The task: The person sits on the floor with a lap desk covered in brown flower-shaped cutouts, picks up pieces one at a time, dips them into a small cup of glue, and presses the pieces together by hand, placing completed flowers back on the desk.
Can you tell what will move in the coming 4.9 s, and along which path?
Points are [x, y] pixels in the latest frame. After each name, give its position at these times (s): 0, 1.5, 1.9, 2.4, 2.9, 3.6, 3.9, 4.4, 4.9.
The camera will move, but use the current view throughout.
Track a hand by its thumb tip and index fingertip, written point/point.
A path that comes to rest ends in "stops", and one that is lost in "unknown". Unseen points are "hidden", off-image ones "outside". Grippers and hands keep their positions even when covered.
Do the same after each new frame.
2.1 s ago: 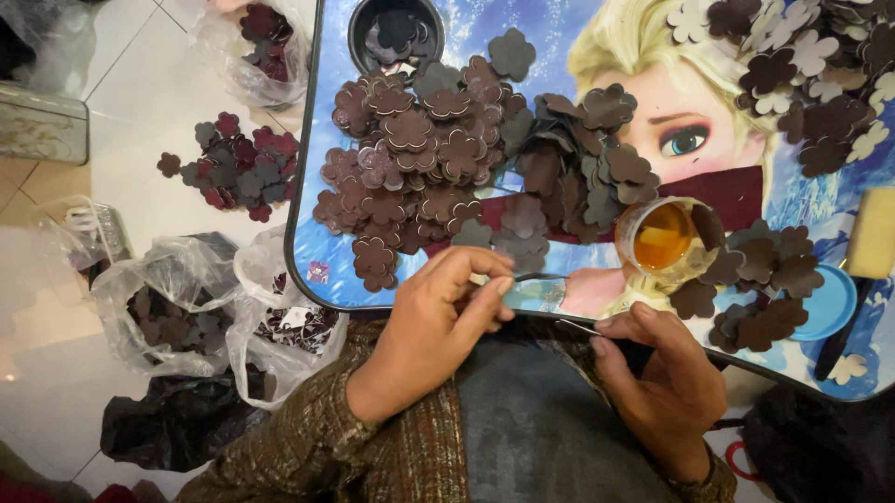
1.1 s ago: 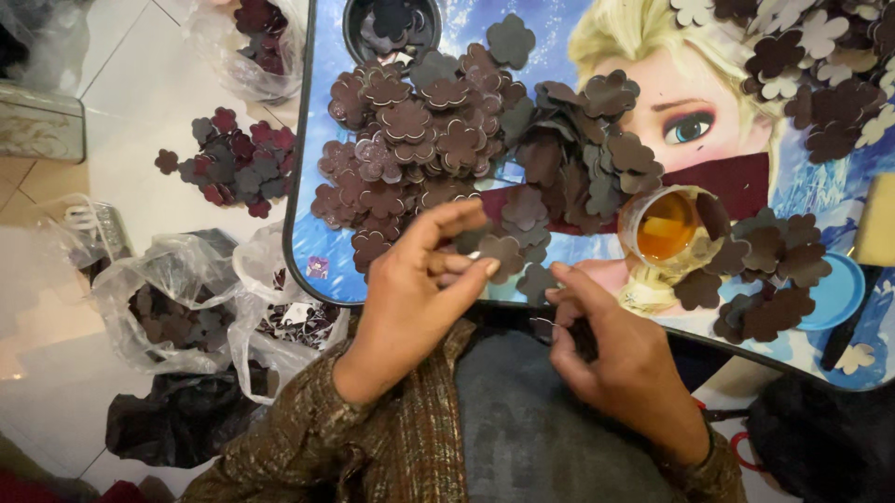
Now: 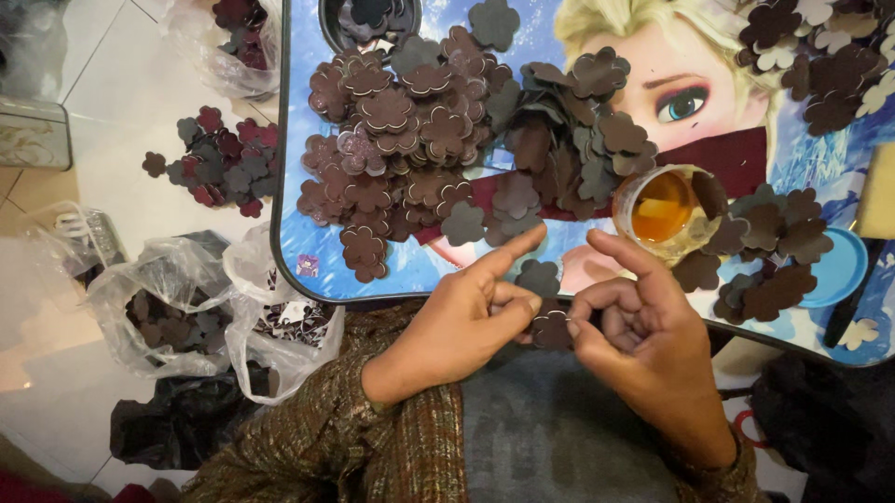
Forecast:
layered brown and white flower cutout: [552, 330] [548, 314] [552, 311] [551, 309] [551, 311] [556, 303] [557, 306] [570, 303] [409, 244]
brown flower cutout with grey back: [550, 326] [547, 313] [550, 309] [550, 308] [549, 310] [556, 301] [557, 305] [570, 302] [409, 244]
left hand: [533, 308]/[539, 233] [536, 309]/[516, 213] [535, 313]/[514, 212] [534, 312]/[514, 212] [536, 312]/[516, 213] [540, 315]/[512, 213] [544, 326]/[523, 208] [557, 324]/[528, 210] [411, 265]/[321, 173]
right hand: [577, 334]/[596, 236] [572, 326]/[609, 236] [572, 317]/[601, 236] [565, 320]/[589, 238] [565, 321]/[587, 240] [569, 320]/[596, 238] [568, 320]/[608, 227] [591, 301]/[625, 220] [680, 266]/[744, 222]

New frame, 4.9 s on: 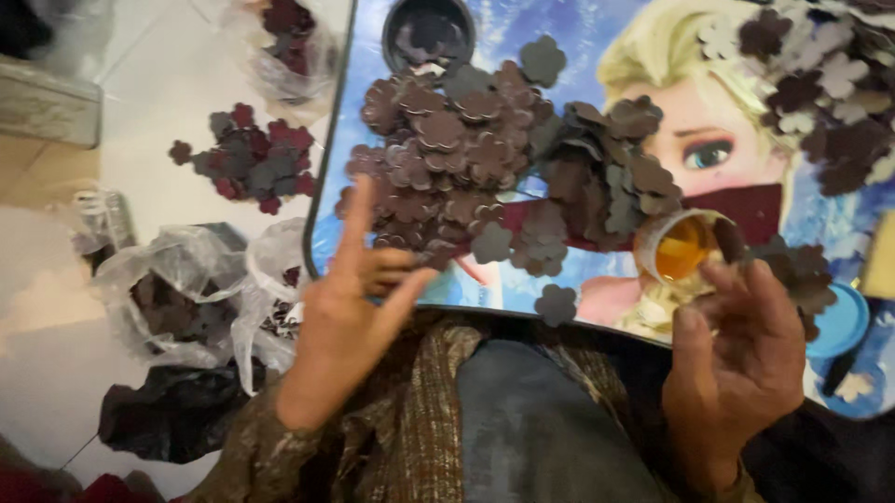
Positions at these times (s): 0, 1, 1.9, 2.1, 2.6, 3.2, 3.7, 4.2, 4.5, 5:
small white-backed brown flower cutout: hidden hidden hidden hidden [830, 159] [598, 293] [600, 304] [591, 306] [591, 308] [572, 347]
left hand: [430, 277]/[356, 179] [545, 273]/[568, 229] [540, 264]/[555, 226] [541, 262]/[555, 229] [540, 267]/[558, 242] [583, 291]/[596, 232] [578, 300]/[585, 227] [573, 300]/[570, 223] [574, 302]/[573, 224] [561, 336]/[554, 304]
right hand: [690, 306]/[755, 271] [788, 171]/[890, 86] [839, 144]/outside [815, 148]/[894, 46] [853, 162]/outside [637, 327]/[644, 297] [621, 335]/[612, 306] [653, 322]/[636, 297] [653, 327]/[658, 306] [588, 357]/[653, 312]

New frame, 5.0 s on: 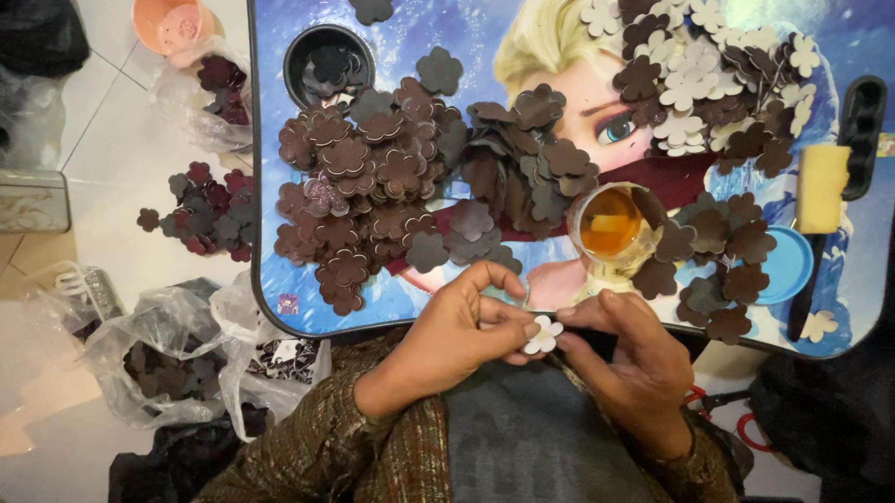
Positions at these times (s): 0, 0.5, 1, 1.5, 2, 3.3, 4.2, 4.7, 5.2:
brown flower cutout with grey back: [503, 263] [503, 263] [506, 264] [522, 283] [540, 309] stops
small white-backed brown flower cutout: [543, 334] [566, 323] [563, 322] [573, 337] [566, 335] [542, 311] stops
left hand: [531, 326]/[522, 295] [488, 288]/[485, 269] [509, 298]/[505, 276] [504, 270]/[517, 265] [522, 294]/[544, 288] [515, 291]/[543, 284] [531, 315]/[539, 270] [530, 319]/[532, 271] [529, 324]/[528, 268]
right hand: [561, 341]/[606, 286] [587, 336]/[629, 282] [585, 331]/[626, 281] [595, 343]/[633, 278] [593, 337]/[622, 268] [568, 315]/[607, 246] [565, 318]/[594, 246] [564, 323]/[595, 251] [561, 327]/[593, 249]

